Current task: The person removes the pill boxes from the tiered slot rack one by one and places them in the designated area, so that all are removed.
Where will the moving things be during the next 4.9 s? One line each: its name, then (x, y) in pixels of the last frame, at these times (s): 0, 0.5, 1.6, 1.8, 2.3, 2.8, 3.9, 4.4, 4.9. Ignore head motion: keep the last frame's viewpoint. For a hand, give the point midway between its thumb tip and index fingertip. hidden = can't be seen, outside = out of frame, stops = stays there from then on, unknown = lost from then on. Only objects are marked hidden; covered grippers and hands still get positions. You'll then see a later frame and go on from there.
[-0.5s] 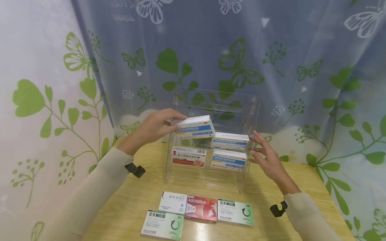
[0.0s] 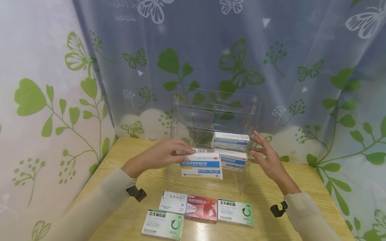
white and blue pill box with yellow stripe: (201, 165) (204, 200) (202, 229) (202, 229) (202, 229) (202, 230) stops
left hand: (192, 154) (199, 184) (198, 210) (197, 210) (197, 209) (197, 210) (200, 210) (200, 209) (201, 225)

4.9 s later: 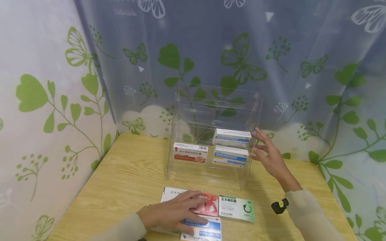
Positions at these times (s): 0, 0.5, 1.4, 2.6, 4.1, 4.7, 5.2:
white and blue pill box: (232, 138) (232, 138) (232, 138) (232, 138) (229, 139) (228, 167) (233, 190)
left hand: (202, 221) (186, 204) (185, 195) (212, 133) (213, 133) (212, 158) (217, 178)

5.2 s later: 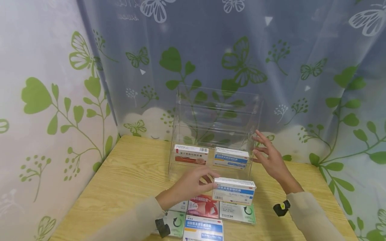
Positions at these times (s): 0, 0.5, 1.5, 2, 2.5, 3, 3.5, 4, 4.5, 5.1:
white and blue pill box: (233, 191) (242, 212) (248, 234) (247, 235) stops
left hand: (218, 179) (226, 196) (234, 218) (233, 220) (231, 220) (235, 229) (235, 227) (237, 230) (236, 228) (236, 232)

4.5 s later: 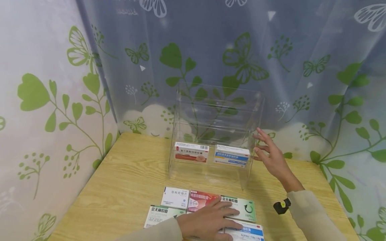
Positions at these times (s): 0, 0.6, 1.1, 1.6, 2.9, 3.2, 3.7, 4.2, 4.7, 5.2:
right hand: (252, 137) (253, 138) (252, 137) (252, 137) (253, 138) (253, 138) (255, 138) (251, 137) (236, 149) (231, 151)

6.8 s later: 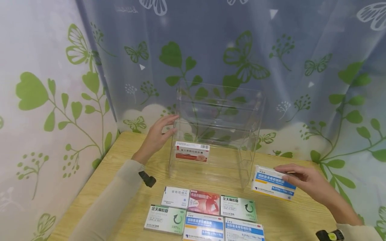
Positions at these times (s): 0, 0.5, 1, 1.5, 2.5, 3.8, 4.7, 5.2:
white and blue pill box with yellow stripe: (274, 183) (281, 211) (276, 211) (276, 213) (279, 214) stops
white pill box with red band: (192, 152) (192, 152) (192, 152) (192, 152) (192, 152) (192, 152) (192, 152) (198, 146)
right hand: (275, 170) (278, 193) (271, 196) (268, 197) (269, 173) (213, 144) (204, 149) (212, 144)

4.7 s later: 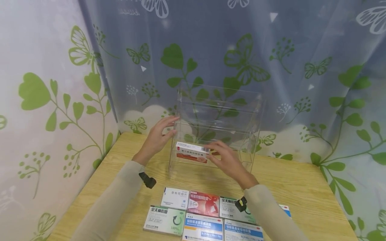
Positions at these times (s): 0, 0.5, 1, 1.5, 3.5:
white pill box with red band: (192, 153) (199, 148) (225, 155) (263, 179) hidden
right hand: (204, 150) (212, 145) (241, 151) (277, 171) unknown

